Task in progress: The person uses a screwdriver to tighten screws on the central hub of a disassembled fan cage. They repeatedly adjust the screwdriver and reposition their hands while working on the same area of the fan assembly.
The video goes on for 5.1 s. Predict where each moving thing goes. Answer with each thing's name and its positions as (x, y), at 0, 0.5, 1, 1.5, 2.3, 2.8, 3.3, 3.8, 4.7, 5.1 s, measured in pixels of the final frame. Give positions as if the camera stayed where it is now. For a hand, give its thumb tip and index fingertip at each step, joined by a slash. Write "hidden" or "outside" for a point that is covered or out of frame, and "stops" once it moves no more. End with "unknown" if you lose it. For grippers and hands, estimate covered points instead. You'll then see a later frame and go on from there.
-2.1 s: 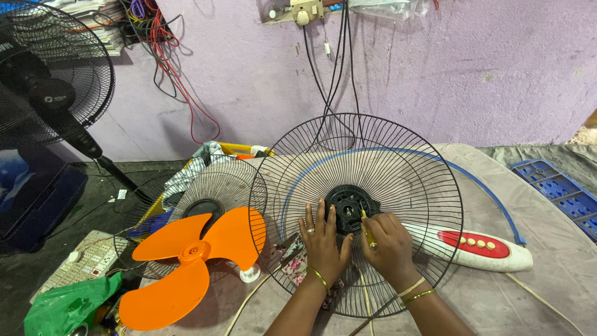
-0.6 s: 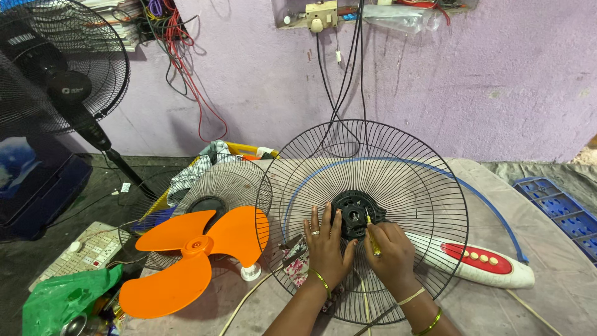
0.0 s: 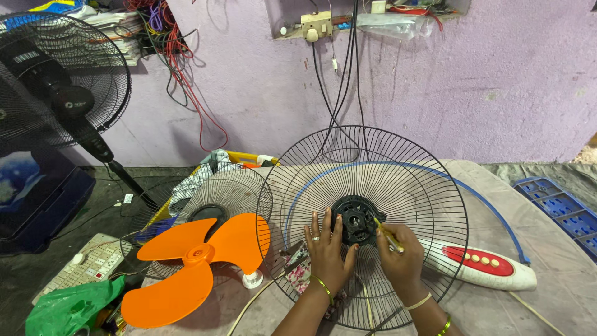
yellow-handled screwdriver: (389, 236) (382, 204) (380, 218) (373, 214) (374, 210) (373, 210) (374, 210) (373, 207) (373, 206) (368, 206)
right hand: (381, 231)/(385, 227) (370, 202)/(370, 202) (368, 212)/(371, 210) (359, 215)/(361, 209) (363, 210)/(361, 204) (362, 211)/(362, 204) (361, 210)/(362, 204) (363, 210)/(363, 203) (362, 209)/(363, 203) (357, 210)/(358, 203)

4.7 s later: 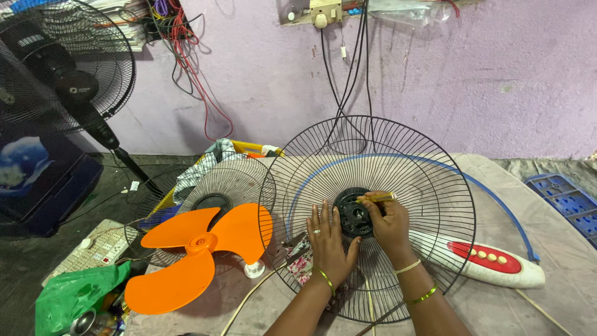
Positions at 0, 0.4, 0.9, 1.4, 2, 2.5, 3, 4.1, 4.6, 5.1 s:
yellow-handled screwdriver: (377, 198) (371, 198) (370, 200) (390, 193) (370, 232) (346, 237) (343, 247) (346, 240) (350, 244) (350, 243)
left hand: (357, 236)/(333, 206) (357, 237)/(338, 206) (357, 238)/(336, 207) (358, 238)/(336, 207) (348, 232)/(340, 220) (343, 232)/(335, 211) (335, 230)/(332, 206) (340, 232)/(335, 210) stops
right hand: (366, 201)/(367, 195) (360, 202)/(362, 195) (360, 203)/(362, 197) (384, 194)/(380, 190) (353, 222)/(363, 219) (340, 230)/(342, 221) (341, 255)/(338, 235) (338, 239)/(343, 232) stops

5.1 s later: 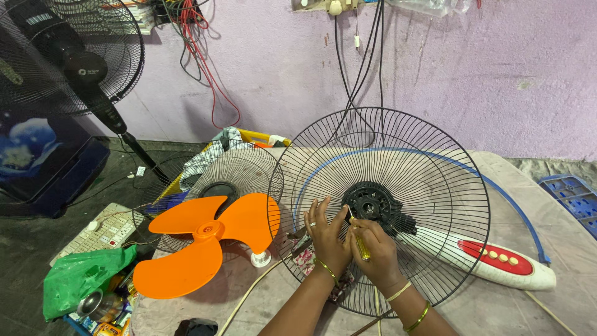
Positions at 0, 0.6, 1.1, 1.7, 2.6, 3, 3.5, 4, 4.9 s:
yellow-handled screwdriver: (359, 239) (363, 240) (360, 238) (356, 238) (367, 236) (374, 241) (371, 240) (376, 237) (368, 240)
right hand: (351, 237)/(355, 230) (354, 235)/(358, 230) (352, 236)/(357, 229) (348, 234)/(355, 230) (357, 229)/(363, 227) (359, 230)/(367, 231) (359, 230)/(364, 228) (360, 226)/(368, 228) (356, 231)/(363, 230)

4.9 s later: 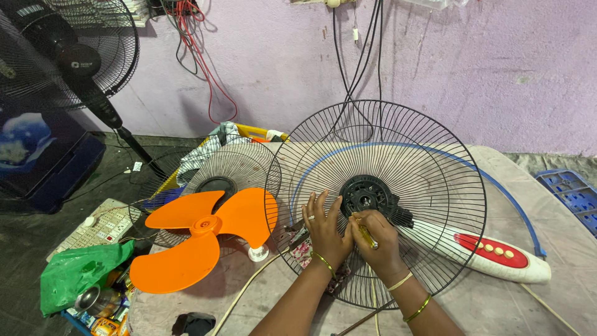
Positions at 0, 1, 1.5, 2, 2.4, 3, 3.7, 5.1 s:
yellow-handled screwdriver: (366, 233) (369, 234) (369, 233) (371, 234) (375, 233) (385, 224) (381, 218) (382, 216)
right hand: (353, 225)/(360, 223) (355, 221)/(363, 224) (354, 222)/(363, 224) (356, 222)/(363, 223) (360, 221)/(367, 223) (365, 219)/(368, 215) (366, 218)/(369, 212) (366, 214)/(370, 211)

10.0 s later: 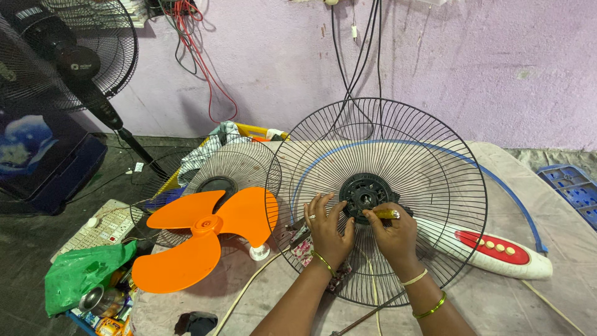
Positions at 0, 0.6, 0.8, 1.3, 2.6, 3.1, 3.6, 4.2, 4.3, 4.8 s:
yellow-handled screwdriver: (383, 215) (359, 228) (387, 209) (378, 220) (380, 218) (391, 214) (391, 213) (374, 221) (372, 222) (393, 214)
right hand: (366, 213)/(374, 211) (354, 226)/(358, 224) (373, 209)/(373, 209) (363, 217)/(373, 213) (364, 216)/(372, 212) (374, 211)/(377, 209) (374, 210)/(376, 208) (358, 219)/(367, 213) (355, 221)/(365, 216) (376, 211)/(378, 209)

